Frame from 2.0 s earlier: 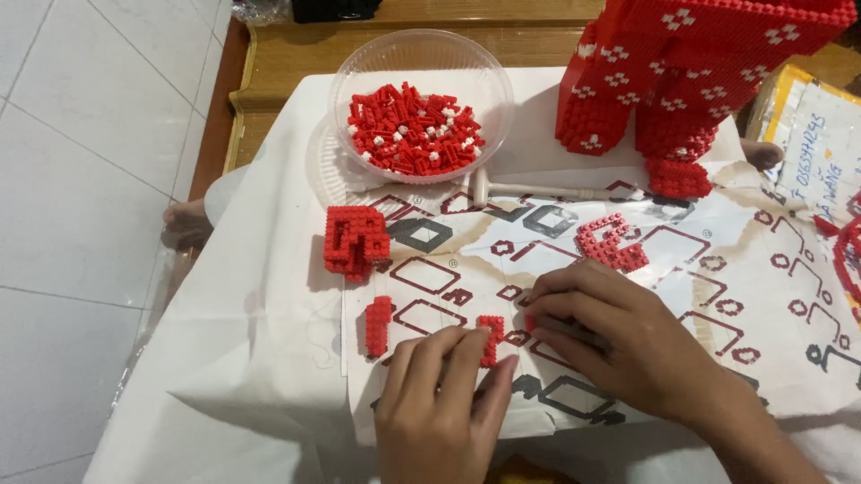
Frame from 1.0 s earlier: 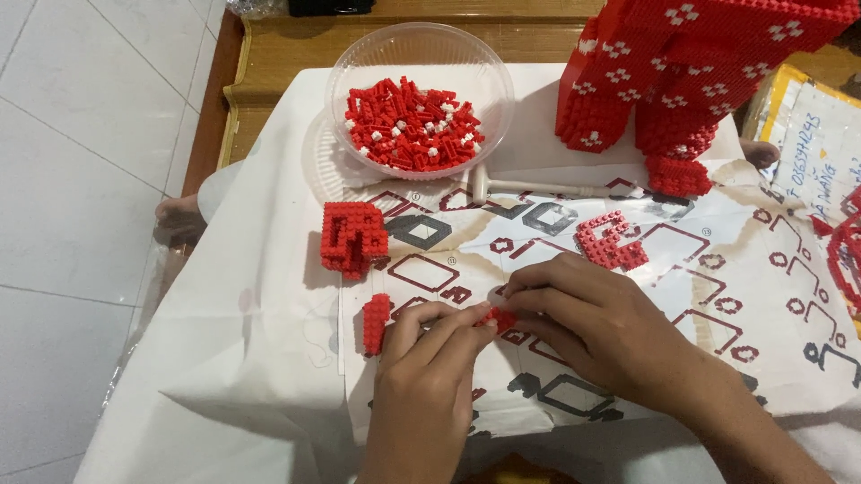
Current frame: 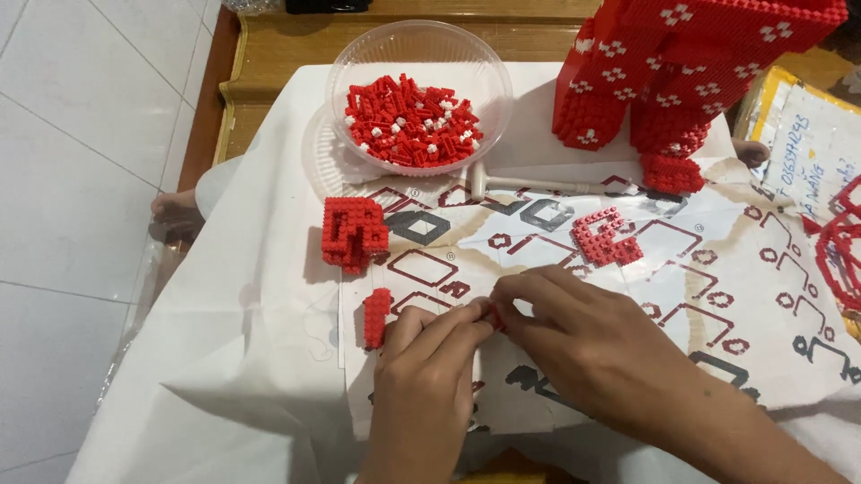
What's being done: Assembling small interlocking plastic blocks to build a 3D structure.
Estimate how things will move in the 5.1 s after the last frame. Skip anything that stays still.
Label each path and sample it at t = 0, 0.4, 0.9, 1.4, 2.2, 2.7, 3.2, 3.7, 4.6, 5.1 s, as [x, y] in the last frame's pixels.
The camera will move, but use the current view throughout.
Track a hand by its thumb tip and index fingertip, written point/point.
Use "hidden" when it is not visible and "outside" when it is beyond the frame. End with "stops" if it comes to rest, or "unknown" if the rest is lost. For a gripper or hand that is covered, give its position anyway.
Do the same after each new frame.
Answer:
small red brick: hidden hidden hidden hidden [490, 290] [489, 291] [488, 290] [488, 291] [501, 310] [504, 317]
left hand: [473, 356]/[488, 329] [472, 366]/[491, 324] [481, 358]/[490, 310] [490, 344]/[478, 299] [495, 344]/[479, 306] [496, 340]/[481, 305] [493, 341]/[480, 307] [496, 342]/[481, 304] [484, 357]/[483, 318] [480, 361]/[482, 321]
right hand: [517, 338]/[511, 330] [532, 352]/[497, 313] [478, 95]/[451, 88] [478, 118]/[473, 117] [513, 298]/[500, 287] [513, 301]/[500, 290] [516, 303]/[501, 292] [517, 303]/[502, 292] [514, 325]/[498, 311] [514, 330]/[514, 324]

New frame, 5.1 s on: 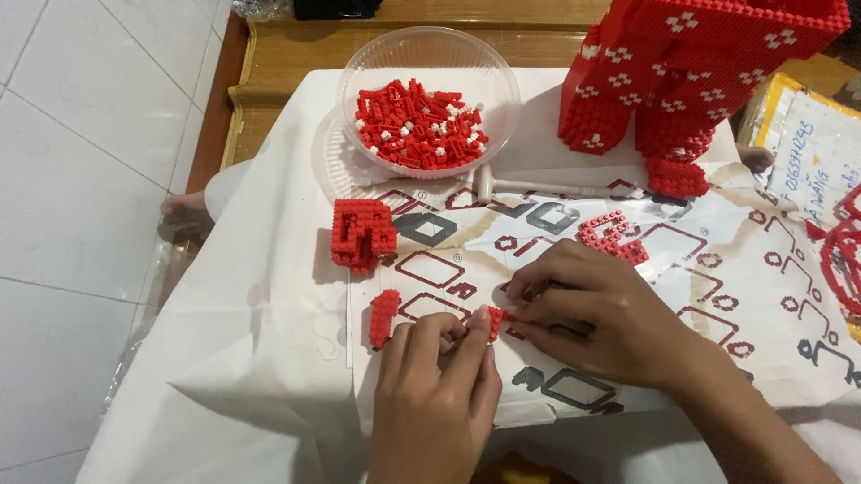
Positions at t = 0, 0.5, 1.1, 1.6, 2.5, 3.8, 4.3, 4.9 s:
left hand: [486, 360]/[488, 320] [483, 361]/[489, 319] [484, 367]/[480, 341] [486, 359]/[488, 321] [482, 357]/[485, 320] [517, 351]/[485, 306] [496, 355]/[482, 314] [494, 357]/[483, 314]
right hand: [520, 329]/[520, 323] [520, 333]/[523, 327] [543, 212]/[529, 193] [471, 122]/[455, 117] [476, 113]/[469, 105] [541, 324]/[526, 308] [520, 315]/[509, 306] [524, 321]/[509, 303]

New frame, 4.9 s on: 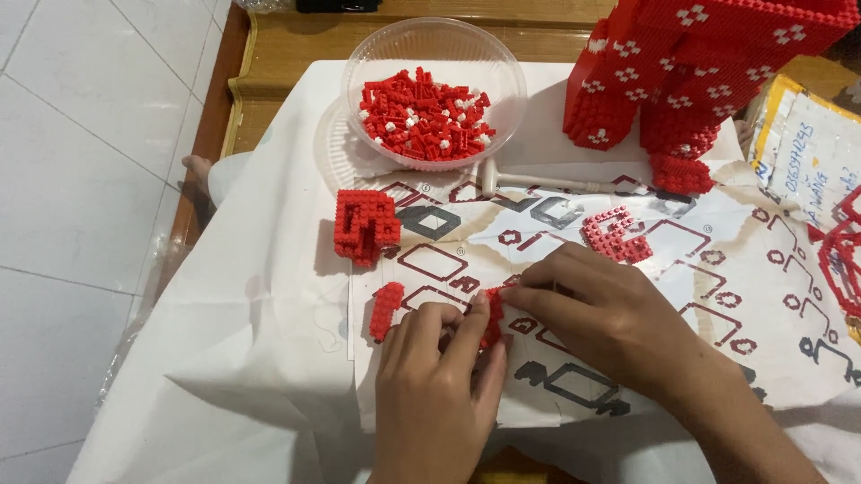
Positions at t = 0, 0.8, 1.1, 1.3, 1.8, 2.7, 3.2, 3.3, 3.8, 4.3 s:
small red block assembly: [492, 317] [493, 318] [492, 318] [491, 319] [499, 334] [498, 325] [501, 326] [500, 318] stops
left hand: [497, 351]/[487, 306] [501, 350]/[490, 309] [500, 347]/[488, 308] [500, 348]/[486, 307] [501, 364]/[490, 325] [505, 360]/[491, 320] [506, 357]/[492, 317] [505, 355]/[490, 318] [508, 352]/[488, 311] [508, 359]/[483, 314]
right hand: [528, 314]/[513, 296] [524, 314]/[512, 305] [516, 321]/[515, 309] [530, 335]/[505, 306] [526, 355]/[514, 306] [647, 477]/[653, 435] unknown

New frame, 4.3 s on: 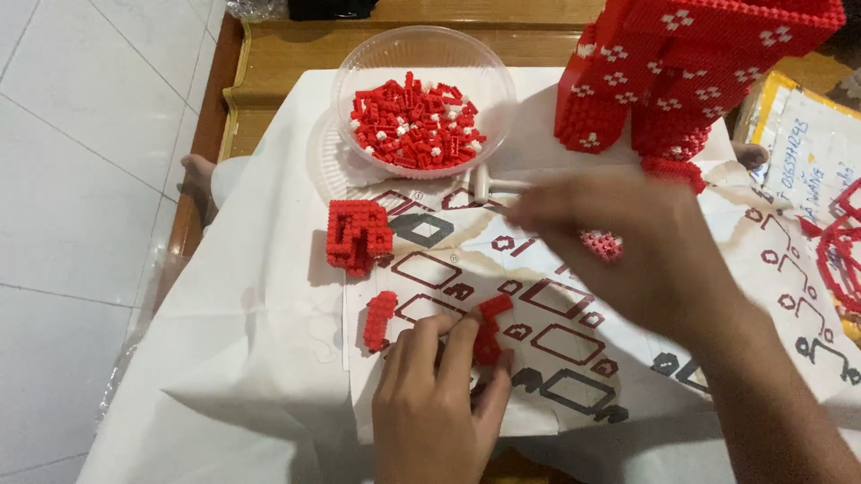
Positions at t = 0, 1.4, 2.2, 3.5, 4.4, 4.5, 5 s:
small red block assembly: [490, 328] [516, 332] stops
left hand: [503, 367]/[477, 322] [522, 347]/[510, 317] stops
right hand: [529, 233]/[511, 219] [530, 317]/[523, 302] stops

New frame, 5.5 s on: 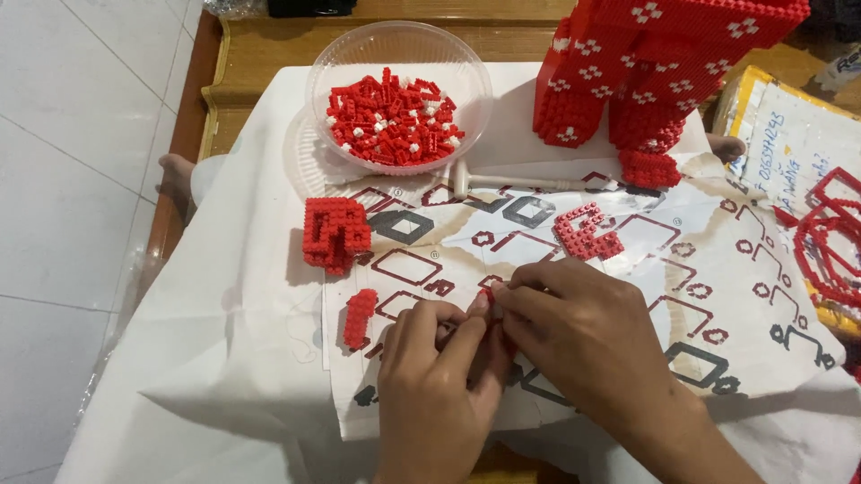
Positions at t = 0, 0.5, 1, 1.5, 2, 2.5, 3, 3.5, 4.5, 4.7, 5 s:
left hand: [497, 347]/[489, 314] [500, 339]/[488, 318] [491, 337]/[498, 296] [497, 302]/[507, 278] [492, 304]/[499, 276] [490, 308]/[498, 282] [495, 306]/[501, 284] [493, 349]/[495, 310] [482, 374]/[484, 334] [480, 373]/[484, 336] [482, 364]/[479, 335]
right hand: [507, 318]/[499, 298] [505, 314]/[501, 305] [522, 302]/[510, 268] [537, 310]/[527, 288] [528, 308]/[525, 286] [527, 309]/[526, 291] [512, 312]/[506, 298] [557, 314]/[538, 280] [547, 328]/[529, 297] [549, 328]/[528, 297] [524, 244]/[511, 215]

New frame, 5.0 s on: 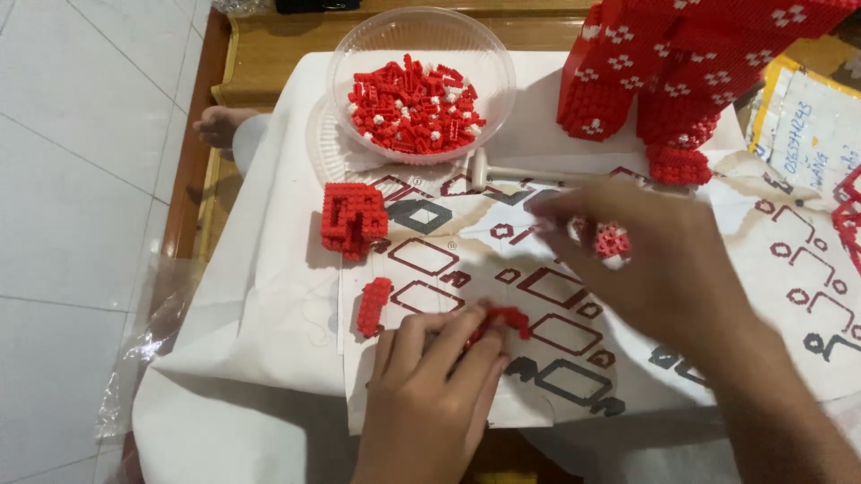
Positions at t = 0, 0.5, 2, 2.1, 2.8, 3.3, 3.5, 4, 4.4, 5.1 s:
small red block assembly: [500, 321] [510, 301] [521, 323] [520, 323] [525, 322] [498, 325] [503, 325] [507, 290] [516, 274] [517, 277]
long thin red brick: hidden hidden [522, 284] [522, 284] [515, 282] [526, 339] [530, 342] [529, 311] [540, 294] [539, 295]
left hand: [502, 362]/[499, 333] [504, 350]/[505, 328] [539, 338]/[515, 294] [538, 339]/[514, 295] [541, 343]/[514, 292] [487, 394]/[504, 329] [484, 394]/[508, 328] [475, 357]/[496, 316] [489, 329]/[500, 299] [491, 329]/[503, 285]
right hand: [546, 240]/[533, 211] [442, 110]/[419, 108] [543, 299]/[535, 282] [543, 298]/[537, 281] [551, 315]/[528, 290] [550, 349]/[540, 318] [551, 352]/[542, 324] [545, 196]/[531, 169] [468, 117]/[446, 109] [459, 78]/[444, 63]

